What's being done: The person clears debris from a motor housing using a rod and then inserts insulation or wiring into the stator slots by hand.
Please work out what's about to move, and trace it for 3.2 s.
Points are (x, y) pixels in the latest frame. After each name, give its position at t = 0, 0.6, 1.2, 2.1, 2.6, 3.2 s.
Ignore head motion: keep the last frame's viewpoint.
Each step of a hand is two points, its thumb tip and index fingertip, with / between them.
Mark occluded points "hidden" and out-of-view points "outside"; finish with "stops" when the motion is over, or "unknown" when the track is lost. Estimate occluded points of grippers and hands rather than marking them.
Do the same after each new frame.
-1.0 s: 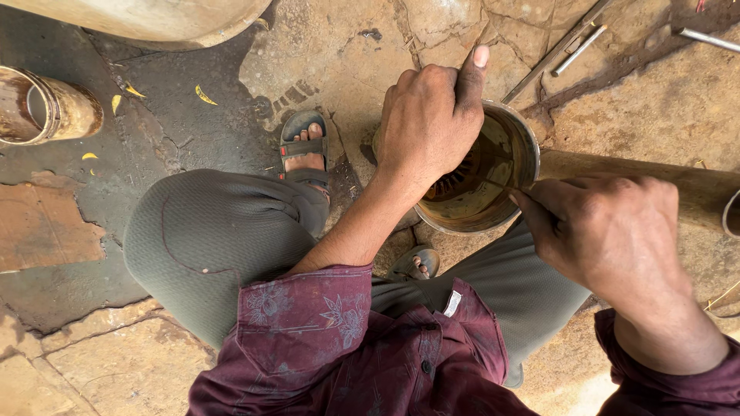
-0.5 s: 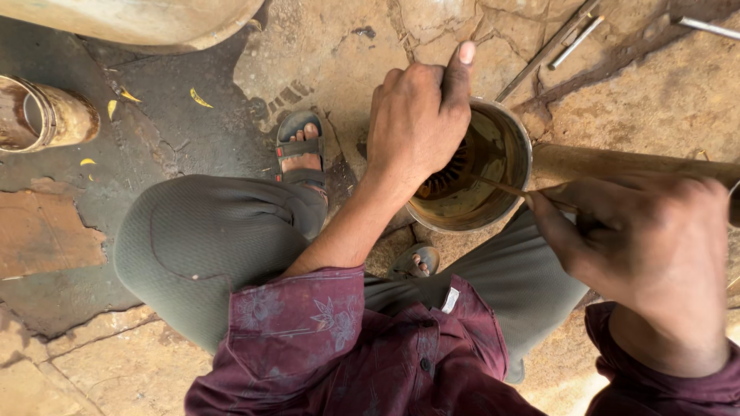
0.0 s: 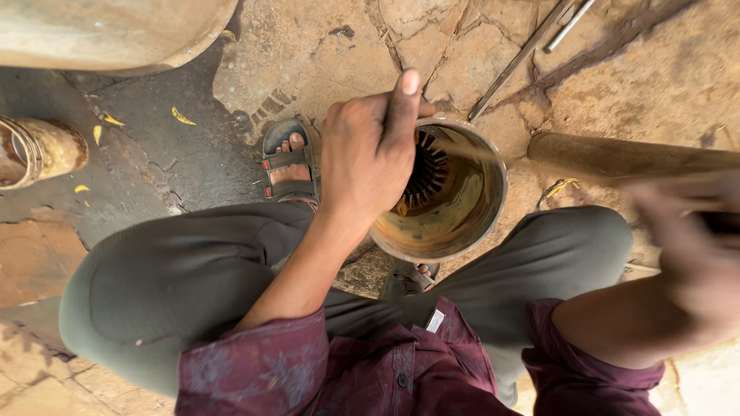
cylindrical metal motor housing: (437, 188) (457, 176) (443, 180) (413, 191) (413, 188) (435, 201)
thin brown stick: (543, 171) (507, 122) (497, 114) (482, 102) stops
long pale yellow strip: hidden hidden hidden (381, 11) (354, 3) (466, 48)
left hand: (411, 78)/(421, 127) (428, 64)/(438, 104) (382, 55)/(425, 103) (389, 44)/(391, 80) (391, 43)/(402, 70) (469, 76)/(445, 91)
right hand: (632, 189)/(627, 200) (575, 124)/(568, 136) (423, 187)/(422, 176) (396, 193)/(395, 190) (436, 208)/(428, 192) (427, 223)/(427, 222)

